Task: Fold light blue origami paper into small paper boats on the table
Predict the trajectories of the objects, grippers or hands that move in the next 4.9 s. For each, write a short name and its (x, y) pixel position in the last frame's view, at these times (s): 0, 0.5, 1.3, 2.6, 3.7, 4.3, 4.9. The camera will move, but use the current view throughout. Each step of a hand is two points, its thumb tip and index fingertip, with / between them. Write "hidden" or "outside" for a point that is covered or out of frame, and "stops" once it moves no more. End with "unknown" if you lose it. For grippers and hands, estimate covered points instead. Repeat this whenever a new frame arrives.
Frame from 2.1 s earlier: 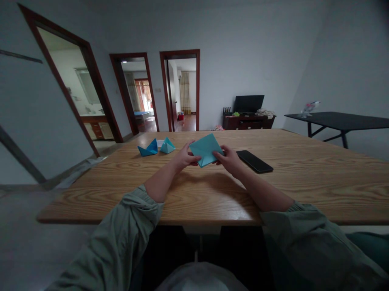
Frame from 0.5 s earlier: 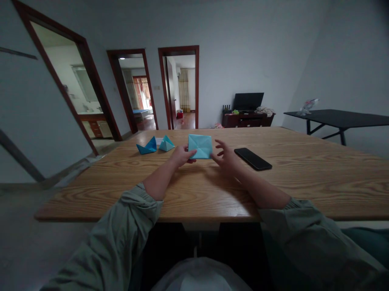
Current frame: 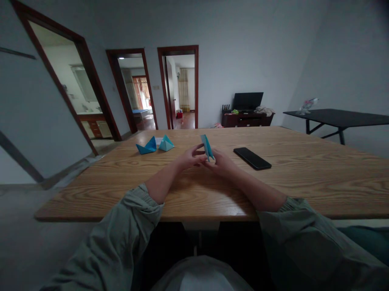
light blue origami paper sheet: (207, 148) (204, 148) (212, 147) (202, 148) (200, 154) (199, 156) (199, 158)
left hand: (208, 158)/(206, 145) (204, 154)/(204, 150) (204, 155)/(205, 146) (198, 154)/(195, 145) (190, 160)/(192, 160) (188, 161)/(190, 160) (190, 158)/(190, 156)
right hand: (204, 163)/(200, 151) (207, 156)/(204, 158) (210, 152)/(214, 155) (219, 154)/(210, 145) (211, 160)/(213, 163) (210, 160)/(209, 160) (209, 158)/(209, 160)

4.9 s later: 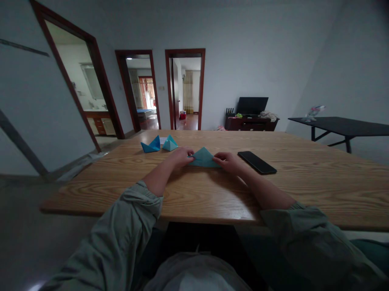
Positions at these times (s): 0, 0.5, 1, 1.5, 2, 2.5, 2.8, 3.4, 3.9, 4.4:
light blue origami paper sheet: (204, 158) (204, 157) (204, 158) (204, 158) (204, 159) (204, 159) (204, 159) (203, 161) (207, 149) (206, 151)
left hand: (194, 158)/(194, 157) (195, 159)/(195, 159) (196, 160)/(195, 160) (195, 161)/(195, 162) (193, 163)/(197, 163) (193, 164)/(198, 163) (193, 164)/(198, 163) (190, 166)/(193, 165) (193, 152)/(192, 152) (194, 157)/(195, 153)
right hand: (214, 159)/(213, 161) (214, 161)/(214, 162) (215, 161)/(214, 162) (216, 162)/(215, 163) (217, 166)/(215, 165) (217, 166)/(215, 165) (217, 167)/(216, 166) (218, 169)/(217, 168) (220, 155)/(221, 158) (219, 157)/(221, 158)

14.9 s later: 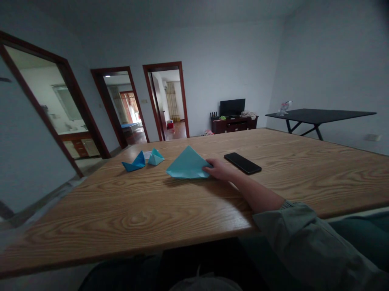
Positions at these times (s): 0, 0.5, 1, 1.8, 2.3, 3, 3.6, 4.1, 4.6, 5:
light blue origami paper sheet: (188, 165) (189, 159) (189, 159) (188, 160) (188, 163) (188, 164) (190, 159) (188, 160) (188, 160) (190, 155)
right hand: (204, 169)/(203, 169) (203, 163)/(202, 164) (203, 164)/(202, 162) (204, 167)/(202, 167) (204, 167)/(203, 166) (204, 169)/(201, 164) (206, 164)/(204, 162) (205, 173)/(202, 171) (201, 169)/(205, 161) (205, 162)/(208, 155)

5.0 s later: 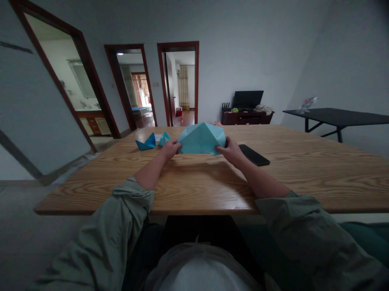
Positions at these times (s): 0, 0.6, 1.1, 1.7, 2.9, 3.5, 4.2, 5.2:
light blue origami paper sheet: (202, 140) (202, 146) (199, 152) (198, 155) (199, 159) (199, 159) (196, 153) (203, 154)
left hand: (181, 147)/(182, 147) (183, 153)/(185, 142) (185, 152)/(184, 142) (181, 159)/(184, 152) (178, 166)/(182, 164) (182, 152)/(179, 152) (176, 137)/(173, 140) (176, 153)/(178, 146)
right hand: (216, 148)/(219, 142) (217, 152)/(222, 135) (218, 155)/(219, 138) (218, 161)/(214, 151) (216, 166)/(214, 163) (215, 154)/(219, 155) (216, 146)/(220, 142) (211, 160)/(213, 154)

